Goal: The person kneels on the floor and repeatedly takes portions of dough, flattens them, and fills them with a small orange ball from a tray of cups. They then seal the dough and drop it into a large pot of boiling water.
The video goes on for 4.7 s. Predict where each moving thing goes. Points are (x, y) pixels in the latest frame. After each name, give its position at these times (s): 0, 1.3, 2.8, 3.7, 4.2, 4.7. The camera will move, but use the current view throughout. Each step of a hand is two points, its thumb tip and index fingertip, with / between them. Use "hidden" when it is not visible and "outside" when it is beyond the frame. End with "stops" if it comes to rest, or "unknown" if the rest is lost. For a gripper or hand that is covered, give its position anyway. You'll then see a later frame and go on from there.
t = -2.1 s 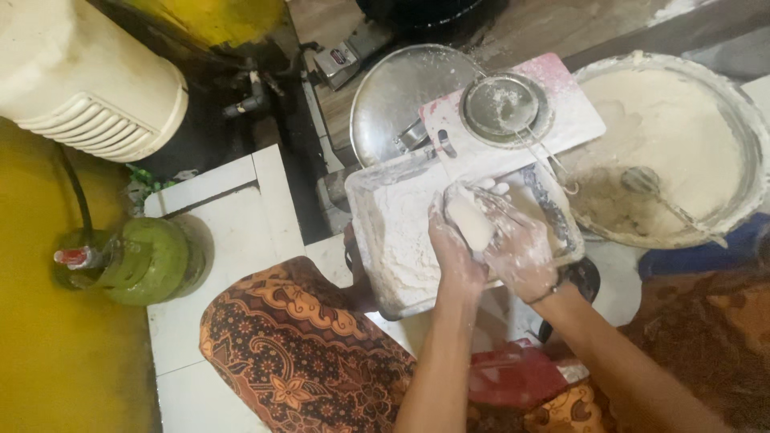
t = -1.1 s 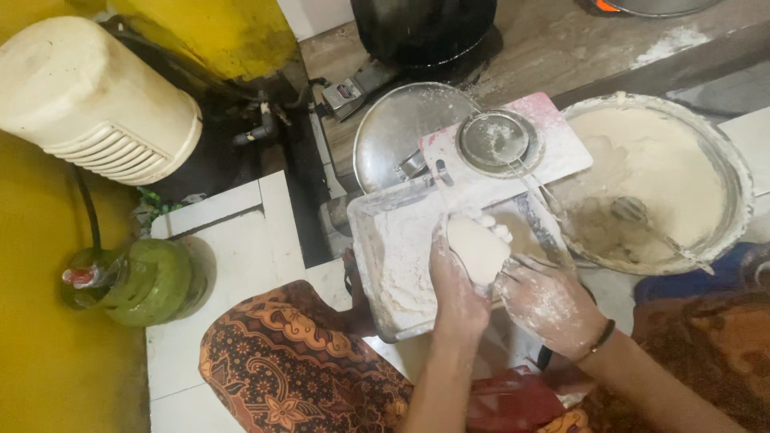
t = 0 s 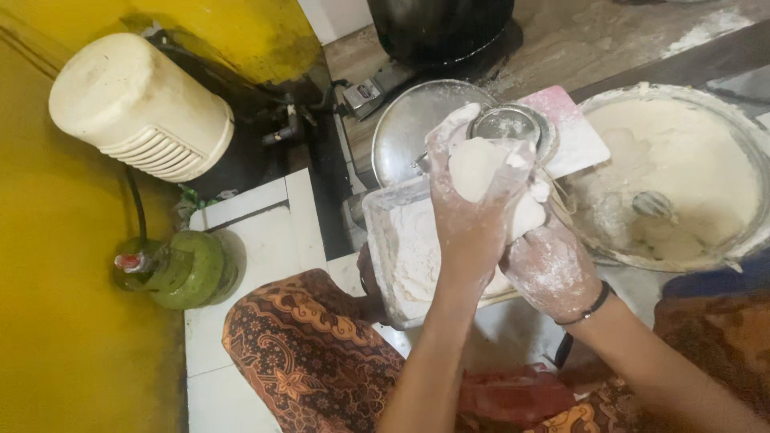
white dough portion: (478, 171) (473, 212) (737, 264) (648, 263) (758, 278) outside
small metal cup: hidden hidden outside (692, 218) outside outside
orange egg yolk: hidden hidden outside (659, 250) (765, 269) outside
left hand: (532, 163)/(465, 119) (454, 207)/(464, 198) (724, 240)/(736, 238) (635, 234)/(651, 233) (739, 247)/(751, 260) outside
right hand: (515, 202)/(493, 182) (514, 244)/(507, 217) outside (727, 283)/(707, 240) outside outside

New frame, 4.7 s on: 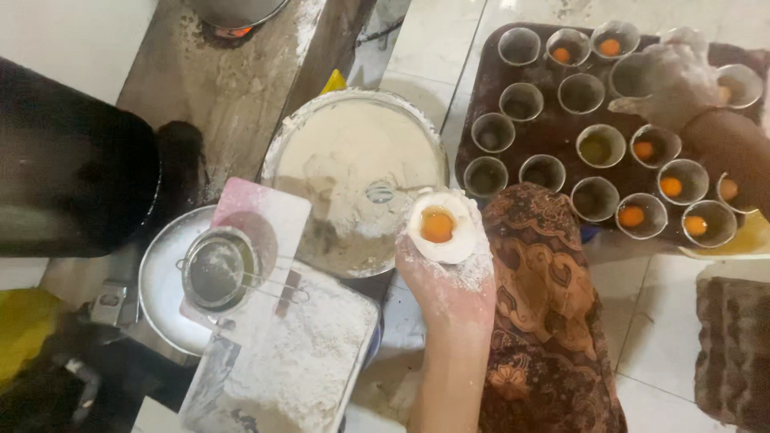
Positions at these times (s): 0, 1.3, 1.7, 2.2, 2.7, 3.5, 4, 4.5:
white dough portion: (440, 230) outside outside outside outside outside outside outside
orange egg yolk: (437, 225) outside outside hidden hidden hidden hidden hidden
left hand: (420, 221)/(428, 207) outside/(218, 420) outside/(212, 419) (237, 423)/(228, 397) (219, 432)/(216, 417) outside/(224, 408) (241, 422)/(256, 380) outside/(216, 403)
right hand: (595, 113)/(614, 82) outside outside outside outside outside outside outside

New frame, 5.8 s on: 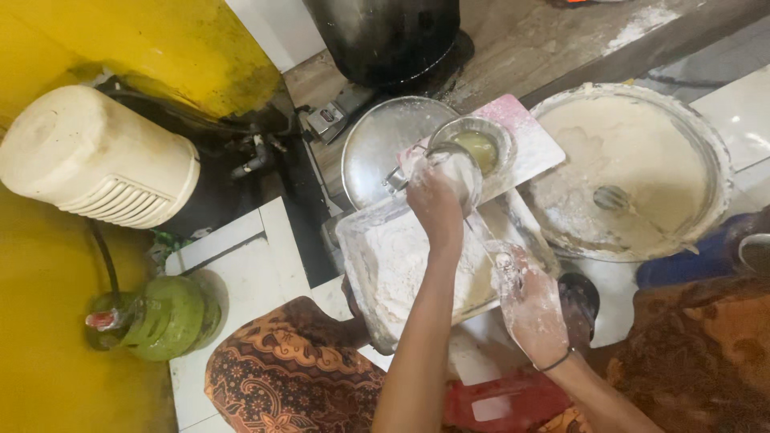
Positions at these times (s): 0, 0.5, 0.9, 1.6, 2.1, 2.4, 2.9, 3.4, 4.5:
white dough portion: (456, 177) outside outside outside hidden hidden hidden hidden hidden
wire mesh strainer: (450, 178) outside outside outside (457, 95) (461, 147) stops
metal dough scoop: (616, 201) (616, 201) (616, 201) (616, 201) (616, 201) (616, 201) (619, 190) (613, 199) (592, 181)
left hand: (433, 166)/(426, 161) (315, 121)/(339, 144) (360, 133)/(374, 146) (382, 156)/(380, 150) (398, 175)/(404, 173) (443, 228)/(440, 235) (430, 274)/(431, 287) (448, 281)/(432, 268) (452, 283)/(448, 290)
right hand: (506, 270)/(508, 251) (445, 52)/(440, 41) outside outside (515, 178)/(512, 152) (508, 207)/(497, 201) (607, 203)/(618, 200) (635, 238)/(639, 235) (594, 201)/(599, 193)

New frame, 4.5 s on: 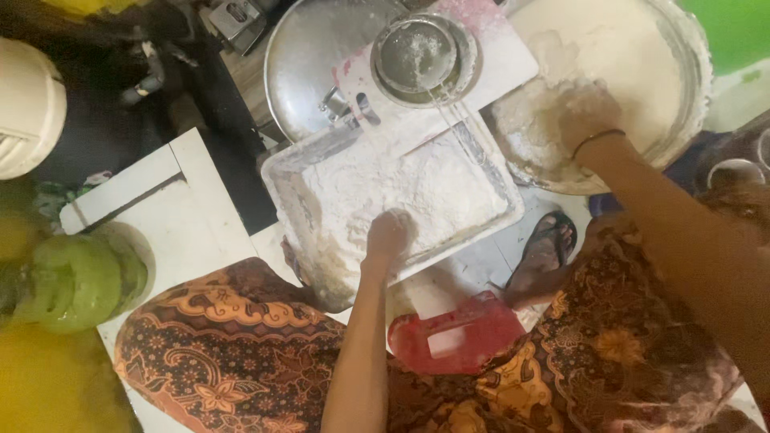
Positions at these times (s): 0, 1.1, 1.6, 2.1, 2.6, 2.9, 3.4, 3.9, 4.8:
metal dough scoop: (558, 100) (547, 121) (512, 127) (513, 130) (519, 144) (523, 153) (529, 167) stops
white dough portion: hidden (537, 120) (498, 132) (503, 140) (370, 203) (353, 224) (390, 224) (385, 225) (396, 232)
left hand: (405, 223)/(400, 230) (412, 205)/(407, 193) (460, 130)/(469, 128) (463, 119)/(502, 108) (339, 188)/(358, 181) (329, 218)/(347, 204) (361, 217)/(377, 207) (363, 205)/(388, 197) (368, 206)/(395, 196)
right hand: (557, 123)/(563, 113) (609, 131)/(614, 130) (602, 129)/(580, 129) (600, 135)/(577, 131) (572, 167)/(585, 158) (467, 215)/(479, 222) (406, 211)/(399, 207) (388, 212)/(387, 180) (409, 204)/(416, 168)

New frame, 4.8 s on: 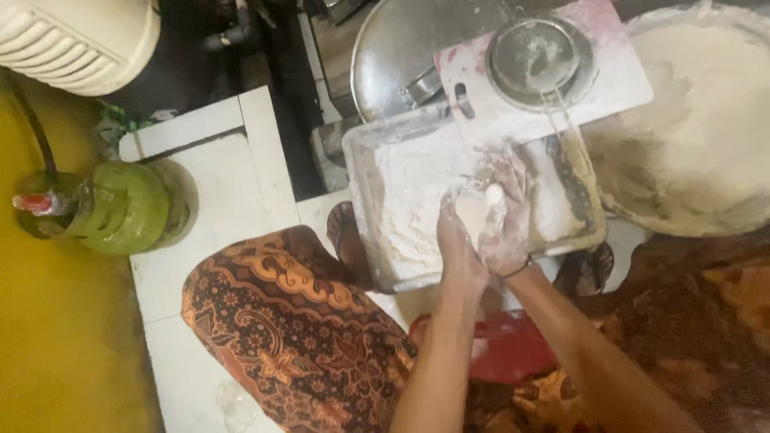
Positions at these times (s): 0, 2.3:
white dough portion: (473, 216) (454, 212)
left hand: (452, 184)/(479, 180) (436, 189)/(446, 185)
right hand: (497, 191)/(511, 157) (457, 237)/(444, 208)

